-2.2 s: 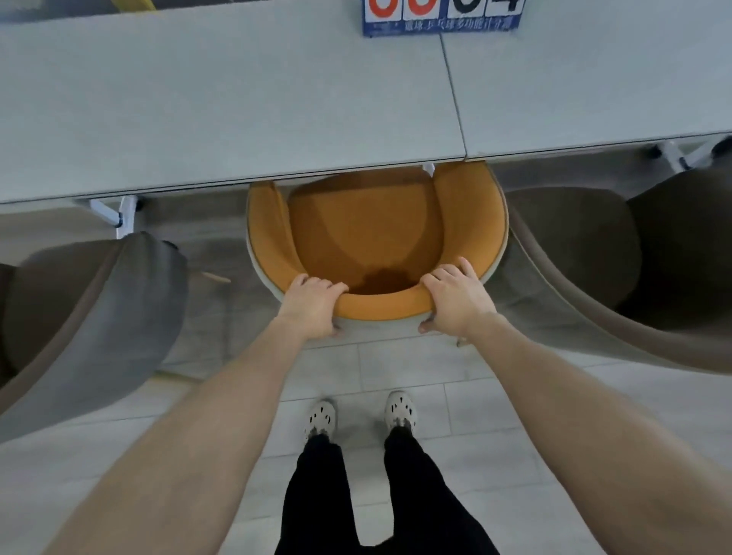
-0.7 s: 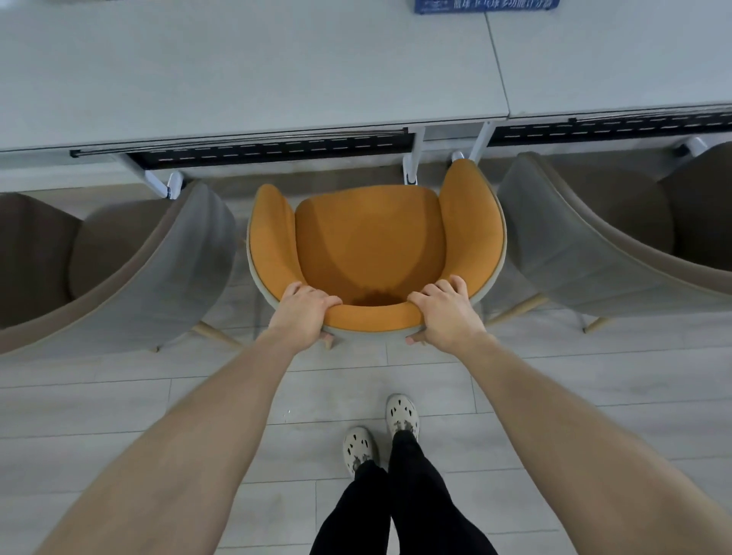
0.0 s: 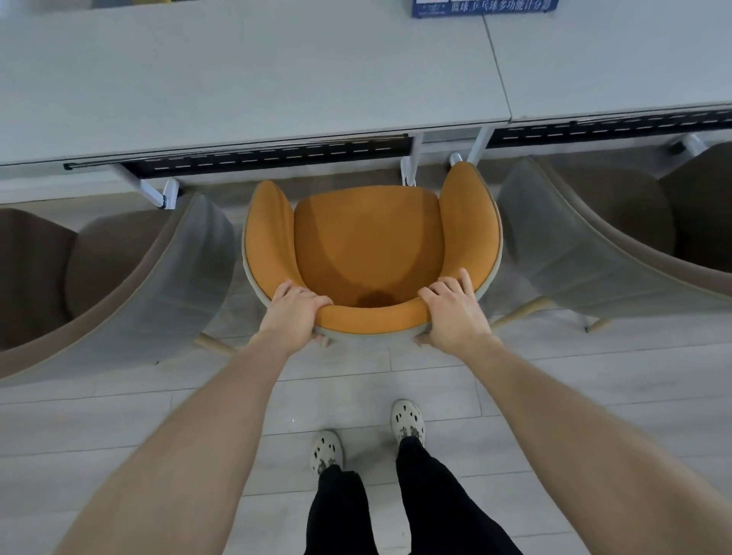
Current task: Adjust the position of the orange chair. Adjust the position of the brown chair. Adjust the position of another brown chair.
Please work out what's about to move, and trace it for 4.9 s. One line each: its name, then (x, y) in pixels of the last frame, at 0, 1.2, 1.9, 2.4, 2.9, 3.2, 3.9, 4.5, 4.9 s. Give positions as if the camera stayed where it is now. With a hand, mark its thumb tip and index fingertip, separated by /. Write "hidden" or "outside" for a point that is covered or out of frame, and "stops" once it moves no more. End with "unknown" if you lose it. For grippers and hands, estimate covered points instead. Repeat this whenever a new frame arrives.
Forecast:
brown armchair: (109, 286) (109, 286) (109, 286) (109, 286) (124, 288) (127, 278) (121, 276) (149, 256) (149, 256)
left hand: (322, 334)/(334, 301) (321, 327)/(335, 296) (198, 326)/(192, 274) outside outside outside/(3, 339) outside (123, 363)/(139, 327) (382, 406)/(390, 366)
right hand: (414, 342)/(422, 302) (409, 328)/(419, 291) (287, 319)/(307, 269) (33, 366)/(70, 309) (46, 386)/(73, 342) (57, 371)/(81, 329) (59, 372)/(75, 327) (230, 401)/(257, 372) (524, 502)/(555, 465)

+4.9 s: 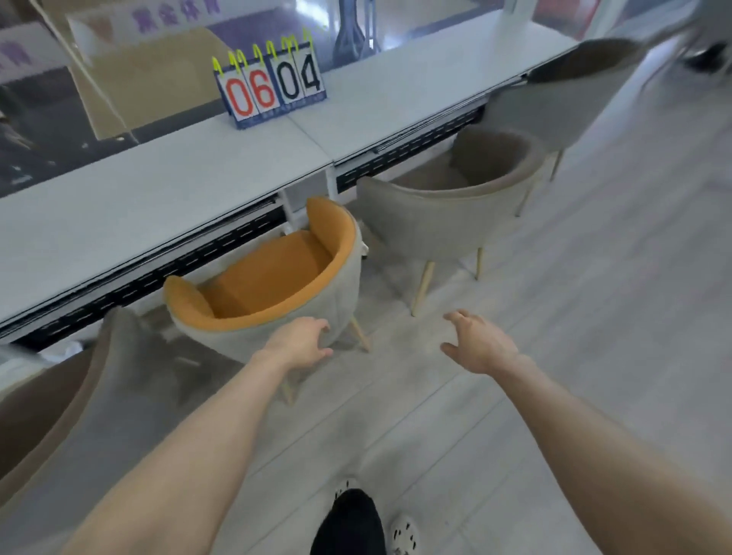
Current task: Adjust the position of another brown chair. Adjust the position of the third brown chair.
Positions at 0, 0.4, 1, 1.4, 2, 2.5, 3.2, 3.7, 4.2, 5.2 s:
brown armchair: (452, 197) (452, 197) (452, 197) (448, 196) (443, 202) (428, 197) (428, 204) (426, 206) (411, 212) (411, 212)
left hand: (334, 349)/(328, 326) (425, 259)/(417, 246) (472, 213)/(449, 189) (485, 219)/(463, 205) (476, 218)/(464, 208) (459, 209)/(451, 198) (467, 214)/(455, 203) (475, 215)/(455, 202) (522, 146)/(505, 144) (599, 84)/(586, 76)
right hand: (442, 343)/(448, 316) (517, 247)/(519, 228) (527, 188)/(513, 163) (525, 197)/(506, 180) (520, 196)/(505, 183) (504, 187)/(490, 174) (510, 191)/(497, 176) (513, 188)/(496, 175) (571, 134)/(563, 126) (648, 68)/(639, 55)

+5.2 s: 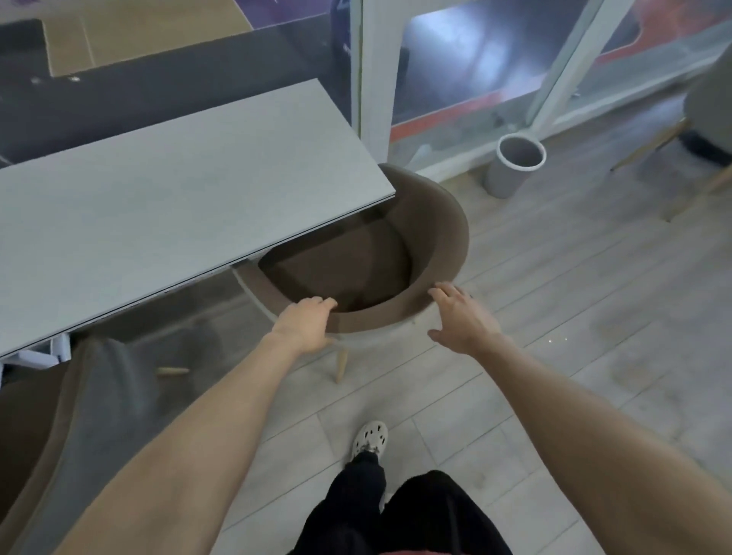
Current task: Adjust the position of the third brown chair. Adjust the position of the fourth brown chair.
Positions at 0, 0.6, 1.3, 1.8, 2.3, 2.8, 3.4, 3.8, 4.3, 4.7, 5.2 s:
brown armchair: (360, 257) (358, 264) (358, 297) (344, 383) (295, 376) (305, 329) (306, 335) (306, 333) (308, 331) (309, 332) (326, 330)
left hand: (335, 343)/(333, 305) (386, 351)/(361, 310) (371, 399)/(359, 369) (327, 535)/(324, 487) (262, 523)/(265, 474) (278, 443)/(283, 408) (286, 461)/(288, 423) (288, 457)/(289, 419) (291, 456)/(291, 417) (294, 458)/(291, 416) (196, 493)/(177, 433)
right hand: (431, 333)/(433, 290) (445, 303)/(427, 262) (438, 364)/(431, 319) (421, 500)/(417, 445) (360, 487)/(361, 436) (364, 415)/(366, 371) (372, 430)/(373, 381) (373, 423)/(373, 378) (374, 421)/(372, 374) (374, 419)/(371, 369) (253, 483)/(253, 405)

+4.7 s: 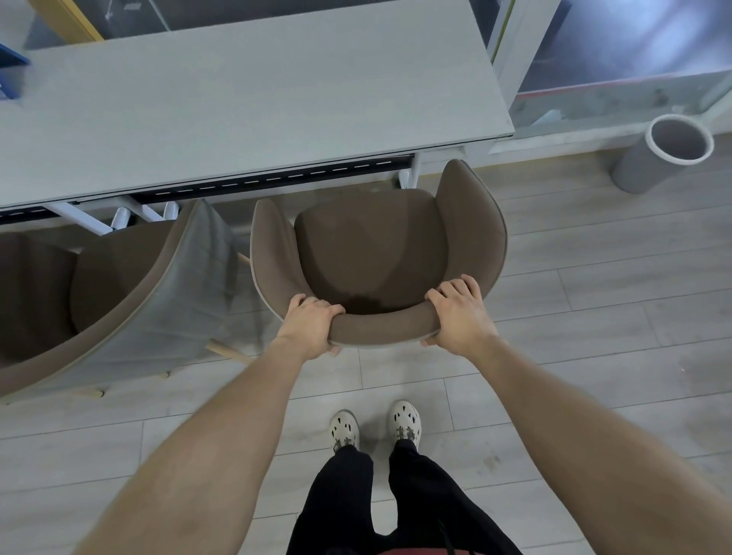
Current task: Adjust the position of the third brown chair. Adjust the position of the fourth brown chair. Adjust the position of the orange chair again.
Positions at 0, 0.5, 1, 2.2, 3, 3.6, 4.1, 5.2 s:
brown armchair: (109, 298) (109, 298) (109, 298) (135, 299) (124, 309) (99, 310) stops
brown armchair: (377, 256) (394, 260) stops
left hand: (337, 350)/(344, 316) (253, 343)/(250, 290) (151, 355)/(140, 292) outside/(19, 370) outside/(13, 384) (7, 425)/(36, 374) outside outside
right hand: (419, 345)/(431, 300) (300, 351)/(315, 291) (288, 332)/(276, 279) (73, 390)/(97, 344) (64, 409)/(89, 360) (80, 392)/(84, 346) outside/(23, 352) outside

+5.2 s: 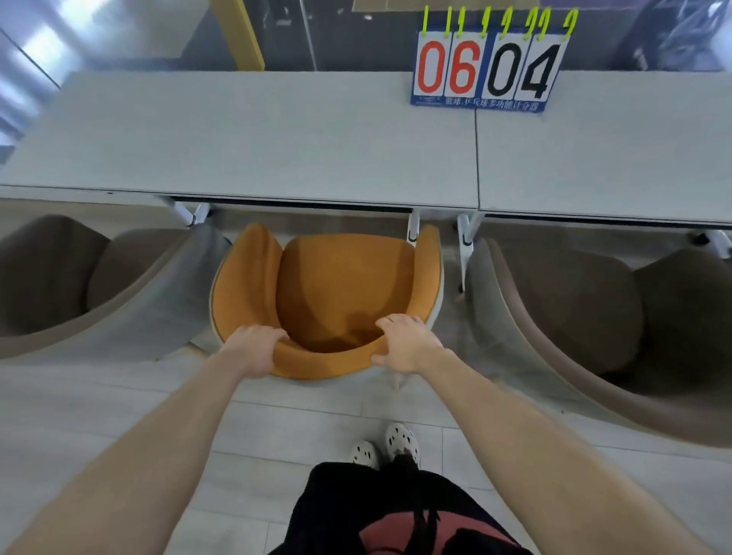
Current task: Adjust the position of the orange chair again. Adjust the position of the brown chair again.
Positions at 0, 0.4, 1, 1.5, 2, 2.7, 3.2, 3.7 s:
orange armchair: (332, 300) (322, 296) (324, 303) (325, 310) (346, 313) stops
brown armchair: (97, 292) (97, 292) (97, 292) (97, 292) (97, 292) (107, 290) (116, 295) (118, 297)
left hand: (266, 357)/(289, 338) (264, 391)/(289, 347) (268, 386)/(292, 352) (252, 395)/(281, 354) (120, 359)/(128, 321) outside/(4, 332) outside/(16, 337) outside/(19, 339)
right hand: (372, 355)/(380, 325) (337, 371)/(367, 342) (352, 392)/(364, 357) (343, 411)/(360, 365) (184, 362)/(205, 338) (47, 372)/(82, 326) (54, 371)/(81, 340) (60, 370)/(80, 337)

